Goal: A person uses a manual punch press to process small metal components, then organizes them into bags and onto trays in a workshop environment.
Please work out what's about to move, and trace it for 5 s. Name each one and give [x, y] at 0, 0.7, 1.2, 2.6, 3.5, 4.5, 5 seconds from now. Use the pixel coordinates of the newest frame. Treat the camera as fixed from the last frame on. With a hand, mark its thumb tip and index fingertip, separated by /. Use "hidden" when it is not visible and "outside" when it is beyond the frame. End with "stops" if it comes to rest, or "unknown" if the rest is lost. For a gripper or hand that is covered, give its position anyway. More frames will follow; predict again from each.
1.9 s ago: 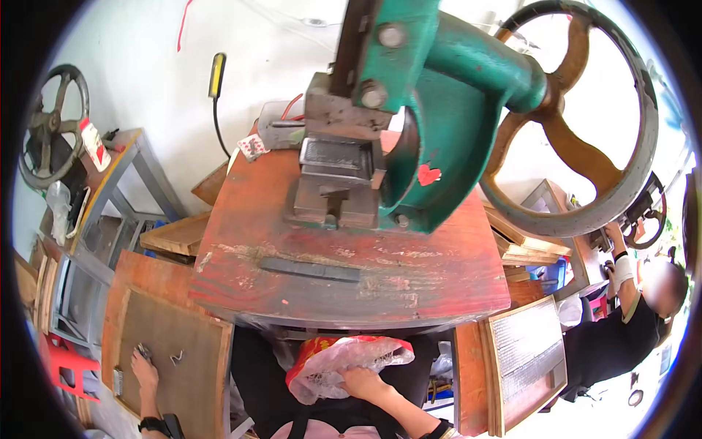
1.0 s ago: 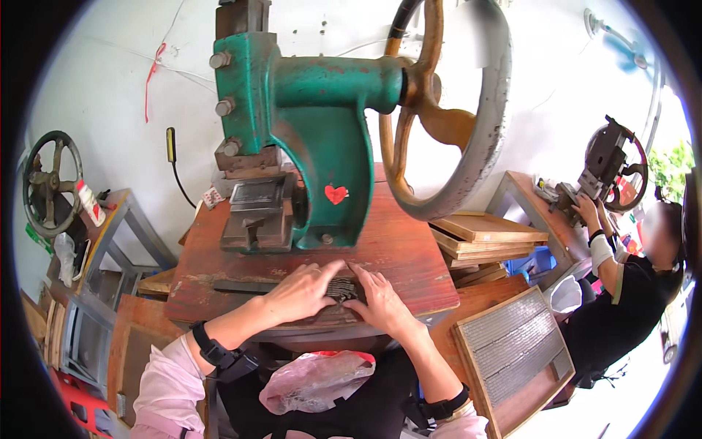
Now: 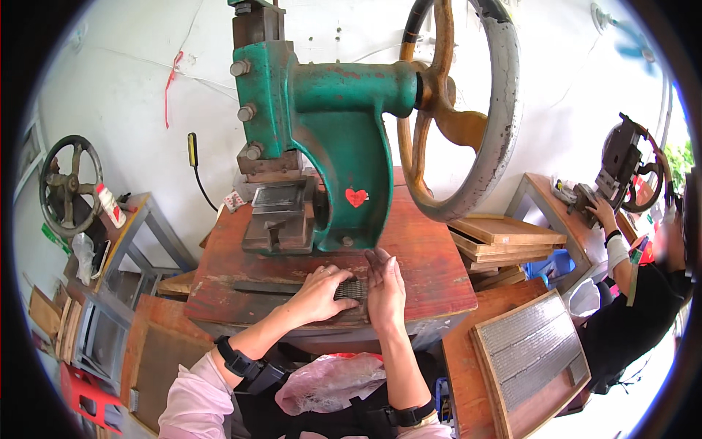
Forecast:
stack of small metal strips: [351, 290] [331, 298] [321, 292] [281, 189] stops
dark flat metal bar: [272, 288] [272, 288] [272, 288] [261, 202] [282, 201] [282, 200] [268, 200]
large press handwheel with yellow spokes: [455, 97] [455, 97] [455, 97] [455, 97] [455, 97] [475, 101] [460, 109]
left hand: [354, 307]/[351, 273] [322, 311]/[324, 273] [312, 307]/[302, 265] [244, 215]/[235, 201] [269, 206]/[260, 193] [272, 203]/[241, 187] [266, 200]/[259, 190]
right hand: [392, 259]/[371, 250] [349, 314]/[349, 280] [337, 300]/[345, 264] [342, 293]/[350, 276] [343, 292]/[346, 281] outside/[504, 3] [493, 154]/[516, 150]

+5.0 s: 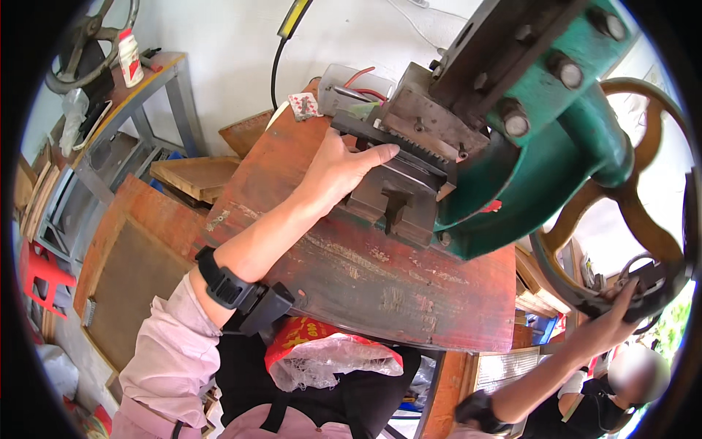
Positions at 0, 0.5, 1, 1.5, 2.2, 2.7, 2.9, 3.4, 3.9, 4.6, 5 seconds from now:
stack of small metal strips: [415, 145] [415, 145] [415, 145] [415, 145] [422, 140] [356, 239] [301, 318] [302, 363] [324, 365] hidden hidden
dark flat metal bar: [389, 145] [387, 142] [393, 146] [380, 230] [348, 256] stops
left hand: [394, 148]/[379, 121] [394, 147]/[367, 124] [407, 150]/[375, 121] [350, 233]/[351, 208] [426, 162]/[425, 142] [355, 220]/[370, 221] [287, 284]/[318, 291] [298, 339]/[319, 346] [313, 369]/[298, 369] [239, 352]/[239, 337] [99, 319]/[88, 307]
right hand: [632, 281]/[636, 280] [668, 269]/[656, 274] [682, 236]/[671, 261] unknown

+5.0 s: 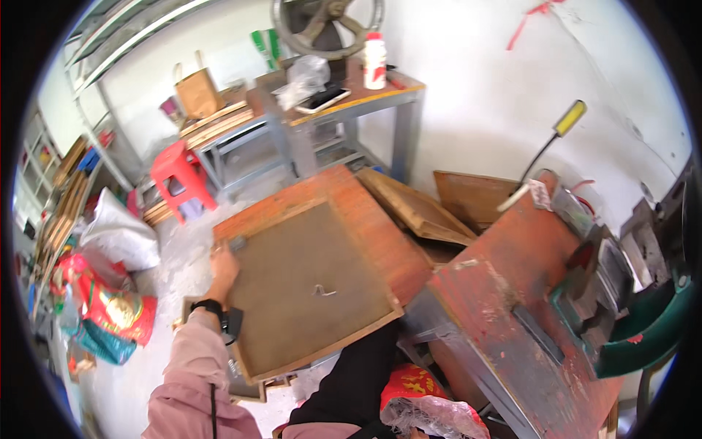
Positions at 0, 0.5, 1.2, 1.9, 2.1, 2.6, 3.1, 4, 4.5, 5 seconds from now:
stack of small metal strips: [235, 243] [233, 248] [466, 297] [546, 376] [539, 379] [577, 332] [605, 250] [593, 245] [598, 245] [602, 248]
dark flat metal bar: [539, 335] [539, 335] [539, 335] [539, 335] [539, 335] [539, 335] [539, 335] [593, 265] [595, 251] [597, 254]
left hand: [228, 256]/[223, 239] [227, 256]/[225, 246] [442, 308]/[454, 287] [522, 374]/[537, 353] [515, 374]/[543, 352] [547, 331]/[580, 280] [596, 240]/[599, 173] [570, 256]/[574, 232] [585, 239]/[577, 216] [584, 246]/[584, 226]
right hand: [403, 434]/[411, 427] [395, 428]/[400, 429] [514, 422]/[524, 409] [555, 374]/[563, 357] [527, 382]/[553, 363] [574, 347]/[604, 323] [602, 262]/[630, 265] [606, 263]/[617, 257] [618, 268]/[616, 258] [622, 270]/[621, 256]

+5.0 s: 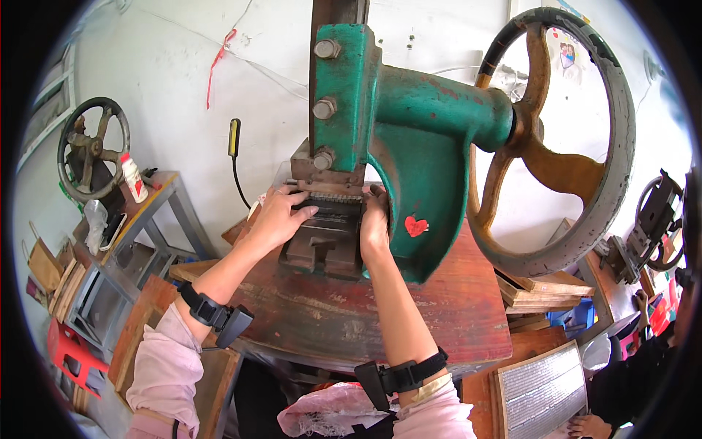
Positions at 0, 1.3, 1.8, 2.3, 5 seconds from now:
stack of small metal strips: [335, 198] [338, 198] [338, 198] [338, 198] [352, 210]
dark flat metal bar: [327, 206] [324, 207] [327, 211] [321, 208] [309, 312]
large press handwheel with yellow spokes: [546, 138] [551, 143] [554, 149] [560, 150] [551, 139]
left hand: [310, 211]/[305, 196] [321, 212]/[320, 207] [318, 209]/[322, 209] [315, 209]/[318, 209] [329, 224]/[342, 202]
right hand: [368, 196]/[367, 186] [582, 65]/[604, 63] [587, 216]/[601, 219] [636, 142]/[631, 170] [573, 32]/[590, 45]

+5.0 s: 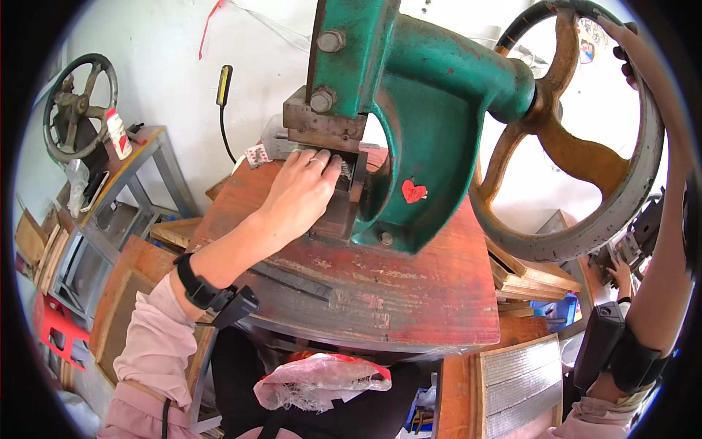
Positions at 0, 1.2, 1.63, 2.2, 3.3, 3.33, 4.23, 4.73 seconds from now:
large press handwheel with yellow spokes: [562, 123] hidden [460, 224] stops
shallow wooden tray with brown base: [143, 335] [143, 335] [143, 335] [143, 335] [143, 335] [143, 335] [97, 277] [158, 240]
left hand: [314, 183]/[330, 159] [303, 394]/[300, 391] [311, 403]/[314, 389] [172, 348]/[164, 341] [149, 438]/outside [152, 434]/outside [79, 323]/[70, 309] [144, 230]/[149, 231]

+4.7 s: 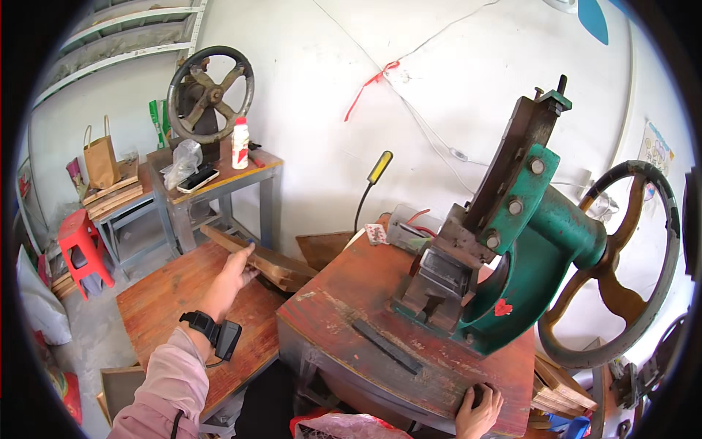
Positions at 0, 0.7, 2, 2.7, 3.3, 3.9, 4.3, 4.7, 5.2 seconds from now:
shallow wooden tray with brown base: [258, 258] [280, 266] stops
chair with pink legs: hidden hidden [211, 358] [211, 358] outside outside [204, 426] stops
left hand: [251, 244]/[252, 246] [208, 374]/[193, 358] [208, 379]/[194, 362] [207, 379]/[194, 361] [209, 379]/[196, 362] [211, 377]/[198, 359] [208, 374]/[195, 358] stops
right hand: [475, 389]/[485, 385] [477, 387]/[486, 385] [479, 393]/[486, 391] [485, 397]/[492, 396] outside unknown

